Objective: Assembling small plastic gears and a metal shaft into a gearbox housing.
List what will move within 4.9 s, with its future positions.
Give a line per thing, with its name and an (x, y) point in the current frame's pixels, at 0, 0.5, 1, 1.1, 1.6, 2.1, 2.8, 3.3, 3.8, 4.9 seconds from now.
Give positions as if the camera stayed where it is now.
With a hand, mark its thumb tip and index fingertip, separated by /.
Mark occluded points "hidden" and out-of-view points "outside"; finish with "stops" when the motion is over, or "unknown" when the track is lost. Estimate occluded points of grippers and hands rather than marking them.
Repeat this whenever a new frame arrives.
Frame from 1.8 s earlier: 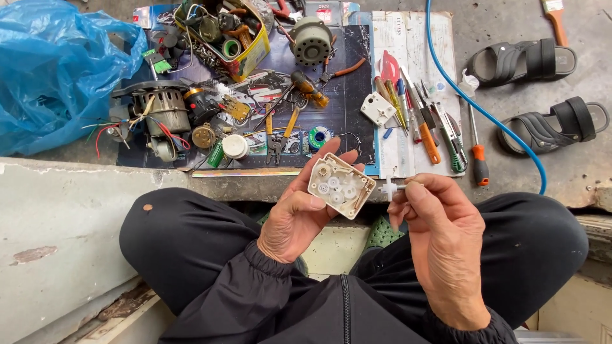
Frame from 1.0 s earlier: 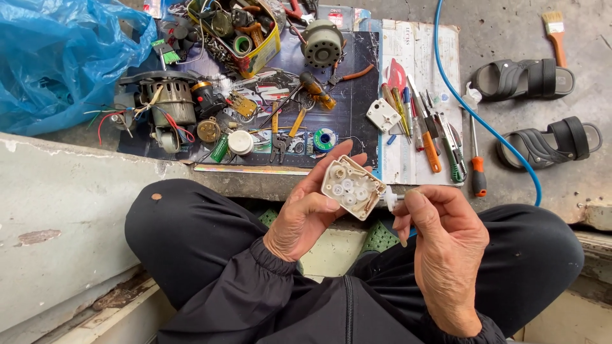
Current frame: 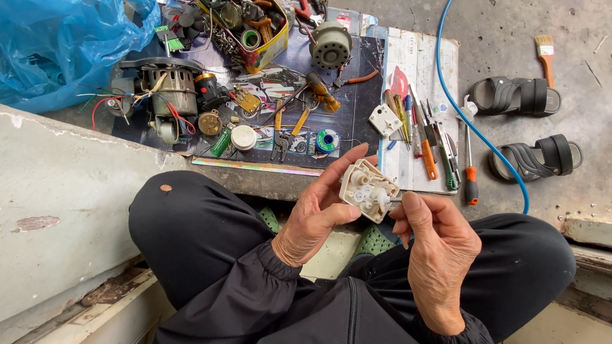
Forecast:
white gear on a metal shaft: (384, 200) (387, 201) (387, 205) (388, 205) (405, 208) (400, 208) (396, 203) (399, 203) stops
left hand: (353, 219)/(363, 150) (353, 223)/(363, 152) (349, 221)/(360, 153) (349, 219)/(360, 152) (343, 214)/(360, 150) stops
right hand: (410, 201)/(405, 199) (413, 203)/(409, 203) (408, 212)/(410, 207) (409, 214)/(411, 203) (435, 214)/(422, 202) (429, 211)/(416, 198) (423, 211)/(413, 197) (425, 214)/(420, 200) stops

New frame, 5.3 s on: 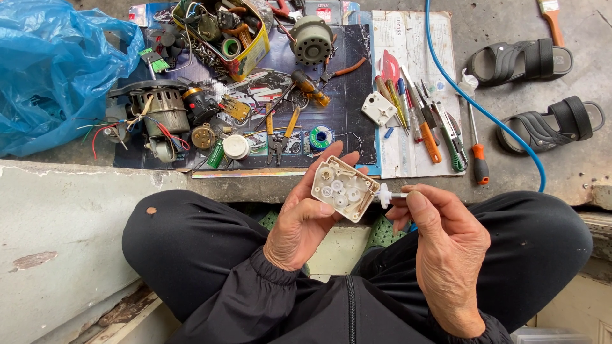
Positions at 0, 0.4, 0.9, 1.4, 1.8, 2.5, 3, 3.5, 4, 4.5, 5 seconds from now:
cream plastic gearbox housing with gears: (344, 189) (343, 188) (336, 186) (301, 184) (298, 178) (310, 178) (317, 180) (317, 181) (314, 184) (309, 184) (304, 187)
white gear on a metal shaft: (387, 195) (385, 194) (386, 194) (350, 141) (344, 139) (333, 136) stops
left hand: (328, 216)/(339, 145) (327, 216)/(334, 144) (320, 210)/(330, 154) (291, 204)/(289, 156) (288, 201)/(283, 158) (298, 197)/(292, 152) (302, 203)/(306, 157) (296, 196)/(306, 158) (279, 178)/(304, 152) (276, 180)/(302, 162) (271, 183)/(296, 158)
right hand: (414, 203)/(408, 189) (411, 200)/(403, 187) (411, 200)/(405, 188) (358, 133)/(356, 136) (337, 141)/(339, 141) (351, 170)/(353, 158) (357, 190)/(356, 173) (319, 217)/(339, 169) (312, 218)/(334, 178) (304, 219)/(326, 178) (303, 218)/(323, 180)

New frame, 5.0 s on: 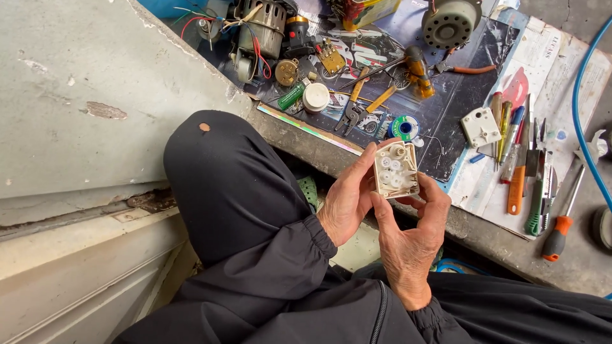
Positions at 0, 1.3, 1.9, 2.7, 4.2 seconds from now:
left hand: (370, 150)/(400, 140) (364, 149)/(388, 150) (364, 151)/(388, 152) (368, 150)/(393, 151) (366, 148)/(394, 151)

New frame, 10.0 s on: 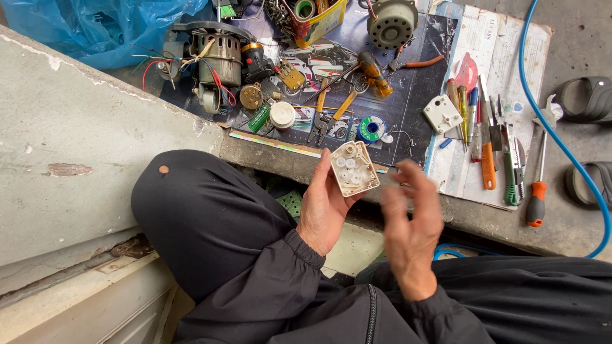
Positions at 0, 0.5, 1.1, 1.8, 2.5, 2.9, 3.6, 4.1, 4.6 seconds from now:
cream plastic gearbox housing with gears: (354, 169) (348, 169) (350, 170) (361, 175) (364, 173) (367, 174) (365, 175) (371, 174) (374, 176)
white gear on a metal shaft: (387, 139) (388, 138) (406, 142) (407, 185) (399, 189) (400, 188) (400, 189) (399, 189) (387, 184)
left hand: (324, 155)/(349, 151) (316, 152)/(339, 153) (320, 151)/(341, 152) (330, 156)/(353, 153) (331, 162)/(361, 152) (338, 159)/(358, 147) (336, 155)/(356, 154) (342, 162)/(364, 151) (345, 166)/(369, 150)
right hand: (386, 191)/(403, 164) (392, 133)/(392, 130) (424, 142)/(420, 140) (423, 186)/(418, 177) (428, 186)/(421, 187) (427, 182)/(420, 190) (427, 182)/(419, 189) (428, 187)/(420, 194) (402, 189)/(405, 193)

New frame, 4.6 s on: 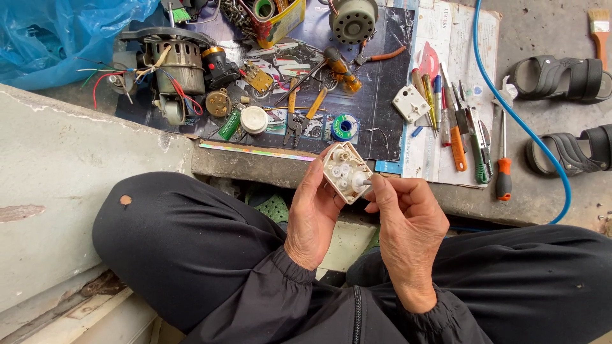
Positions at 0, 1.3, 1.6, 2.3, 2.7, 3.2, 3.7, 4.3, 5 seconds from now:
white gear on a metal shaft: (361, 181) (357, 180) (357, 181) (348, 181) (350, 181) (348, 184) (347, 183) (341, 179) (340, 180)
left hand: (317, 166)/(339, 147) (319, 169)/(339, 147) (318, 169)/(338, 147) (309, 164)/(338, 156) (310, 164)/(341, 157) (312, 165)/(339, 153) (318, 164)/(346, 154) (321, 169)/(326, 140) (308, 165)/(327, 140)
right hand: (376, 184)/(379, 188) (365, 185)/(375, 187) (365, 185)/(373, 187) (397, 184)/(398, 173) (358, 196)/(361, 173) (357, 195)/(359, 183) (355, 195)/(358, 183) (355, 183)/(368, 196) (351, 187)/(367, 198)

